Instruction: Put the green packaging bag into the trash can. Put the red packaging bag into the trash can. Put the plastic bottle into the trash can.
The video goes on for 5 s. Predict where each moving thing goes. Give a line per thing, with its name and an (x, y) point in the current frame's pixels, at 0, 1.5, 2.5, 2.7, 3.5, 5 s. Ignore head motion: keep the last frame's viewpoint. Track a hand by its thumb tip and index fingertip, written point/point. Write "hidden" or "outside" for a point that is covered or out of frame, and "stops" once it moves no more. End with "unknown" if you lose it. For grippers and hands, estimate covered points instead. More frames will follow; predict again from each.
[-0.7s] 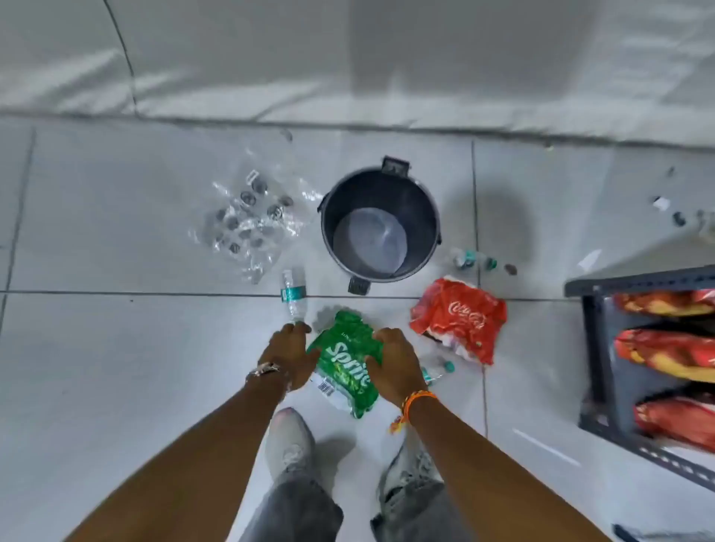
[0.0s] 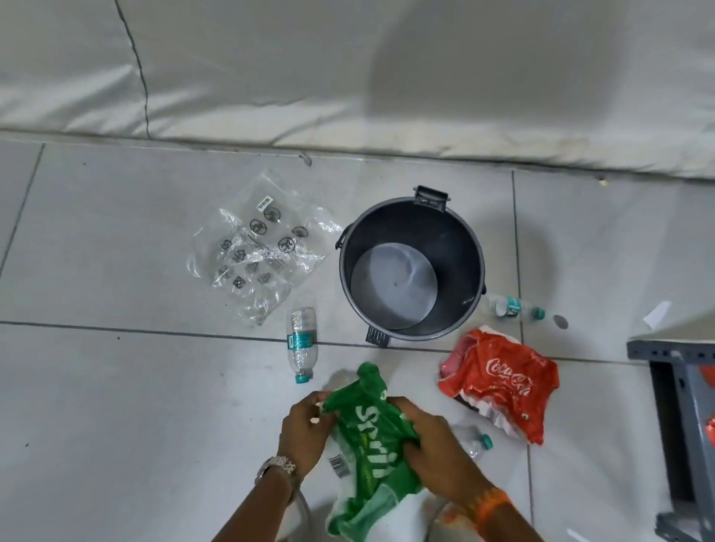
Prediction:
green Sprite packaging bag: (370, 449) (397, 300) stops
red Coca-Cola packaging bag: (502, 380) (503, 370) (411, 263) (402, 270) stops
small clear plastic bottle with teal label: (471, 445) (471, 445) (471, 445) (471, 445) (474, 245) (405, 283)
small clear plastic bottle with teal label: (302, 343) (302, 343) (302, 343) (302, 343) (302, 343) (304, 324)
left hand: (336, 415)/(342, 401) (380, 401)/(381, 385) (356, 361)/(357, 347) (346, 387)/(350, 375) (333, 441)/(334, 433) (275, 443)/(278, 434)
right hand: (410, 445)/(377, 410) (485, 372)/(514, 339) (426, 260)/(427, 247) (527, 356)/(545, 356) (449, 241)/(496, 218) (279, 351)/(286, 319)

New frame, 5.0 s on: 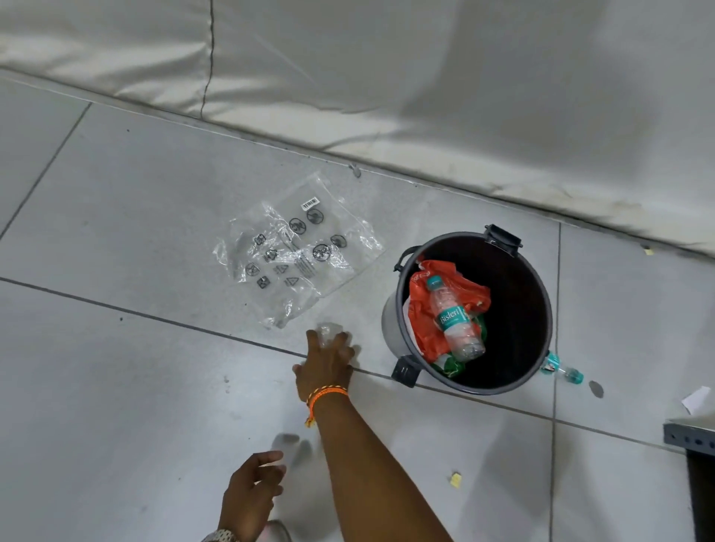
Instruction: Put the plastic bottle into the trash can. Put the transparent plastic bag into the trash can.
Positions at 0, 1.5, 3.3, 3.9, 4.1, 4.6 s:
small clear plastic bottle with teal label: (328, 341) (502, 302) (502, 302) (502, 302) (502, 302) hidden
small clear plastic bottle with teal label: (557, 365) (555, 362) (437, 291) stops
transparent plastic bag with printed symbols: (295, 248) (295, 248) (298, 243) (286, 281) (364, 210) (461, 286)
left hand: (280, 474)/(284, 464) (421, 355)/(408, 334) (336, 430)/(324, 425) (269, 362)/(269, 352) (287, 289)/(288, 279) (410, 256)/(420, 244)
right hand: (298, 367)/(311, 333) (529, 375)/(539, 337) (281, 292)/(309, 266) (296, 298)/(294, 282) (393, 231)/(389, 211) (475, 337)/(476, 315)

